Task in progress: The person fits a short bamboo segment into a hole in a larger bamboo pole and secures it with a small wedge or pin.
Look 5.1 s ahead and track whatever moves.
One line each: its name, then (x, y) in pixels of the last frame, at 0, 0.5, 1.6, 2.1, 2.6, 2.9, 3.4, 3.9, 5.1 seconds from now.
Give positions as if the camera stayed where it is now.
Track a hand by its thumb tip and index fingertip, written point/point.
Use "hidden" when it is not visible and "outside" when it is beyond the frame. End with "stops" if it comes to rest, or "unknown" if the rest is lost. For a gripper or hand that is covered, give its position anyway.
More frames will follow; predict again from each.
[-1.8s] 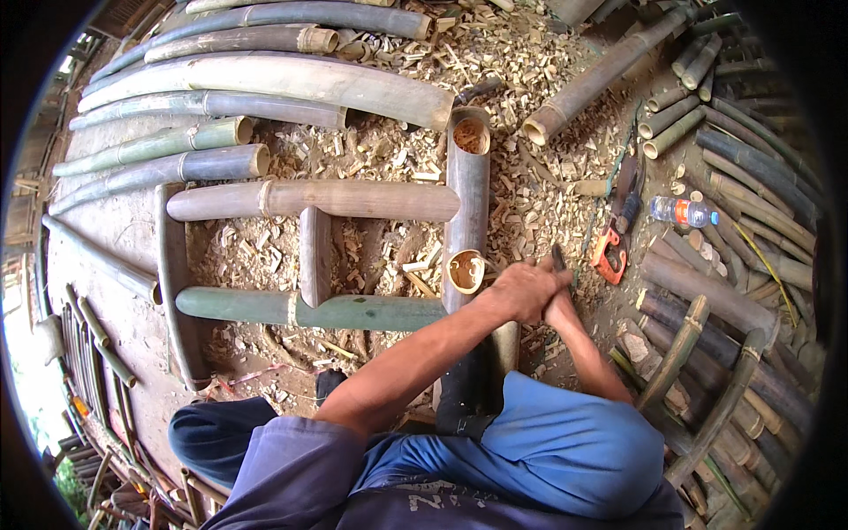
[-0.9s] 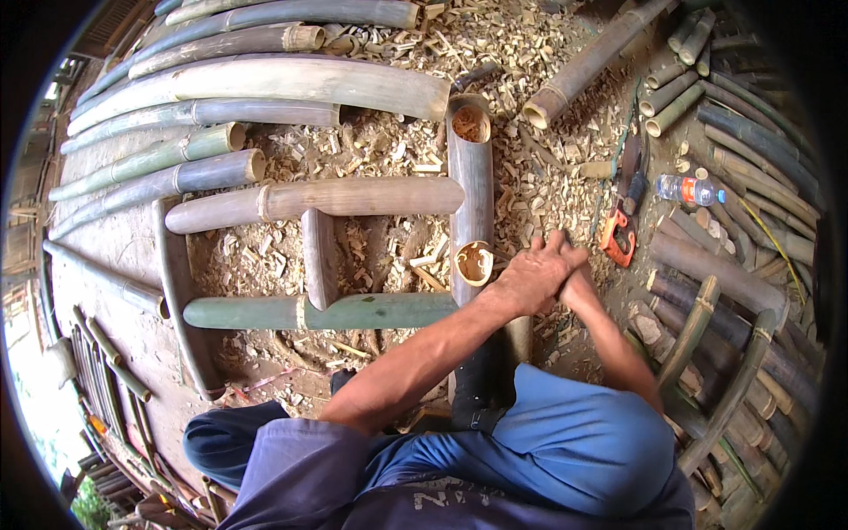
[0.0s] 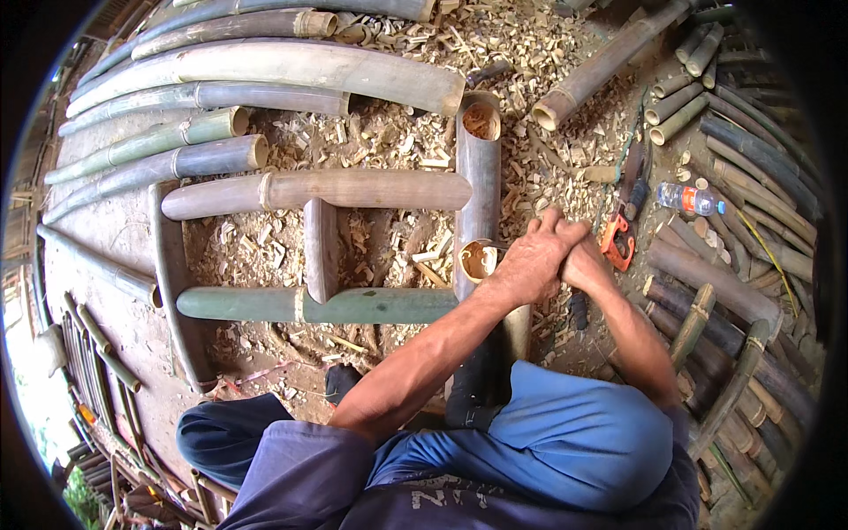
carving knife with black-wrapped wooden handle: (523, 262) (536, 219) (501, 331) (478, 338) (435, 287) (418, 302) (439, 317) (451, 329) (415, 298)
left hand: (548, 272)/(584, 225) (531, 253)/(526, 183) (495, 337)/(529, 315) (495, 332)/(519, 275) (394, 295)/(395, 282) (409, 342)/(392, 322) (419, 337)/(408, 322) (454, 361)/(433, 348) (411, 320)/(393, 304)
right hand: (537, 247)/(542, 233) (516, 239)/(509, 231) (494, 299)/(494, 284) (487, 289)/(472, 288) (452, 279)/(429, 286) (443, 280)/(430, 293) (459, 293)/(444, 302) (463, 294)/(454, 306) (441, 263)/(430, 271)

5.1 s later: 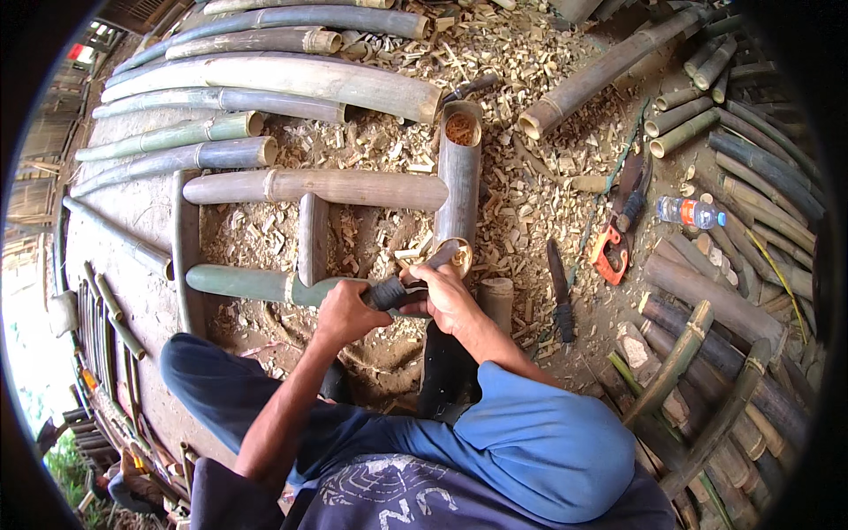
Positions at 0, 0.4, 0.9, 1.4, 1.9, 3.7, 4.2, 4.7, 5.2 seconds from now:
carving knife with black-wrapped wooden handle: (391, 291) (450, 262) (476, 273) (498, 282) (483, 285) (407, 314) (394, 308) (413, 311) (441, 330)
left hand: (384, 310)/(371, 296) (416, 265)/(409, 259) (521, 337)/(558, 289) (521, 292)/(539, 229) (521, 296)/(526, 225) (379, 332)/(374, 306) (388, 340)/(375, 319) (387, 334)/(378, 316) (444, 358)/(421, 346)
right hand: (417, 261)/(408, 268) (446, 250)/(435, 246) (502, 306)/(500, 297) (520, 279)/(518, 263) (520, 289)/(506, 269) (434, 294)/(416, 300) (421, 283)/(412, 299) (435, 291)/(416, 301) (447, 293)/(444, 308)

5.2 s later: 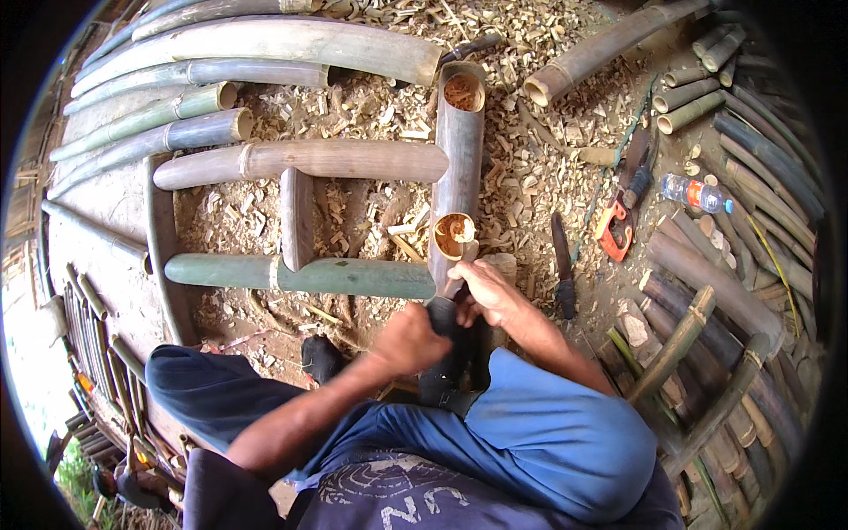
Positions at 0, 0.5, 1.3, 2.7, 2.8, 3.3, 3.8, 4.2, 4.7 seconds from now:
carving knife with black-wrapped wooden handle: (443, 310) (401, 294) (386, 261) (514, 182) (516, 181) (499, 295) (514, 298) (505, 301) (479, 310)
left hand: (447, 341)/(421, 327) (406, 319)/(387, 305) (364, 280)/(359, 264) (507, 214)/(479, 147) (508, 222)/(489, 151) (503, 315)/(543, 262) (515, 312)/(545, 256) (499, 312)/(537, 271) (469, 317)/(518, 287)
right hand: (449, 270)/(444, 285) (422, 258)/(419, 267) (411, 234)/(400, 238) (472, 194)/(476, 190) (485, 201)/(486, 198) (486, 275)/(490, 267) (504, 280)/(505, 269) (488, 276)/(491, 263) (462, 275)/(468, 264)

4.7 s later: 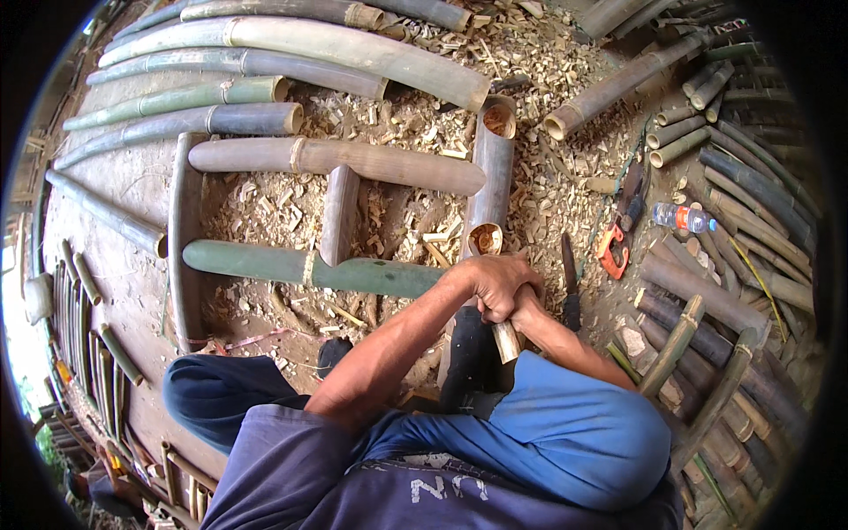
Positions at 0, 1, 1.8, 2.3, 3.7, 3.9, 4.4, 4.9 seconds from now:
carving knife with black-wrapped wooden handle: (500, 318) (576, 221) stops
metal chisel with wooden handle: (510, 83) (510, 85) (592, 172) (562, 296) (538, 270) (547, 228) (550, 213) (550, 239)
thick pale bamboo mallet: (536, 291) (536, 291) (536, 291) (536, 291) (592, 286) (596, 291) (643, 296) (606, 265)
left hand: (499, 317)/(538, 294) (380, 129)/(357, 108) (392, 129)/(368, 105) (545, 299)/(559, 279) (552, 281)/(548, 267) (562, 246)/(543, 241) (568, 227)/(548, 230) (563, 251)/(556, 249)
right hand: (483, 287)/(487, 278) (532, 100)/(523, 84) (613, 215)/(620, 201) (548, 327)/(554, 311) (574, 331)/(623, 299) (569, 334)/(607, 292) (613, 305)/(640, 281) (590, 297)/(633, 249)

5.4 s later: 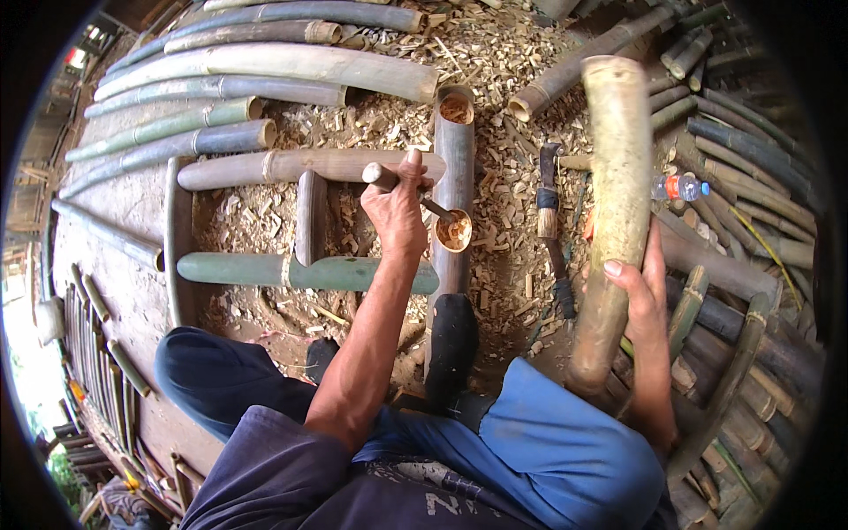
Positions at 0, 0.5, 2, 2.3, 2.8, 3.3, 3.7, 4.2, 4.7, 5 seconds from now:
metal chisel with wooden handle: (411, 193) (412, 203) (425, 232) (423, 230) (427, 224) (434, 218) (457, 212) (411, 196) (412, 208) (416, 212)
thick pale bamboo mallet: (619, 219) (498, 141) (489, 182) (485, 182) (459, 179) (436, 146) (474, 137) (518, 144) (441, 162) (427, 164)
left hand: (412, 153)/(417, 160) (394, 166)/(404, 173) (448, 216)/(463, 221) (436, 206)/(453, 216) (435, 200)/(434, 196) (466, 211)/(462, 195) (493, 216)/(487, 194) (406, 158)/(411, 183) (418, 182)/(421, 182) (429, 187)/(428, 170)
right hand: (613, 267)/(626, 202) (503, 218)/(487, 86) (523, 235)/(474, 130) (512, 235)/(457, 133) (498, 218)/(402, 140) (491, 232)/(401, 118) (502, 245)/(451, 127) (526, 228)/(513, 95) (496, 238)/(431, 141) (490, 235)/(390, 148)

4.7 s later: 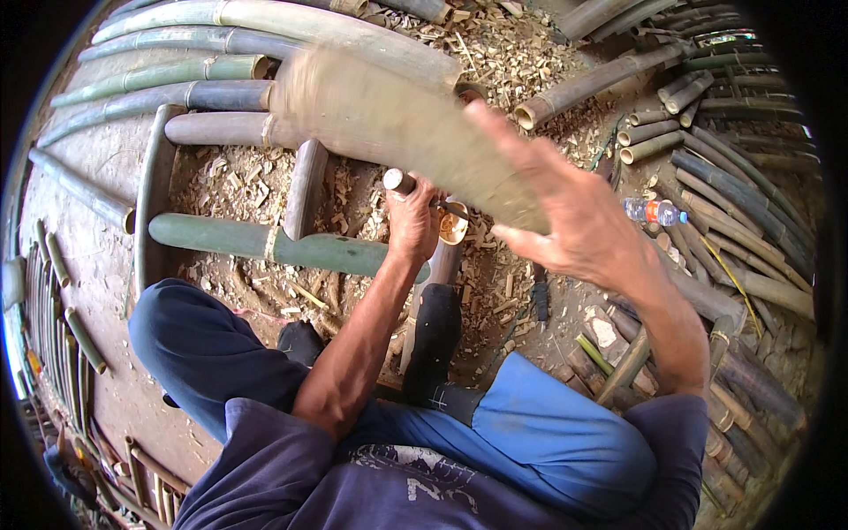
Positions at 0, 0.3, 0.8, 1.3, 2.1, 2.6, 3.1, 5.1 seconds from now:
metal chisel with wooden handle: (419, 193) (422, 198) (430, 204) (438, 209) (503, 192) (504, 196) (494, 222) hidden
thick pale bamboo mallet: (457, 152) (444, 151) (491, 203) (495, 164) (576, 236) (597, 297) (622, 253) (501, 283)
left hand: (431, 168)/(430, 169) (442, 175)/(438, 158) (485, 198)/(486, 182) (470, 199)/(471, 196) (530, 219)/(526, 218) (527, 226)/(512, 224) (505, 251)/(502, 245) (310, 8)/(311, 15)
right hand: (515, 233)/(480, 129) (511, 229)/(444, 126) (522, 251)/(490, 154) (532, 261)/(520, 150) (554, 282)/(601, 219) (582, 304)/(615, 281) (568, 297)/(634, 250) (426, 92)/(443, 46)

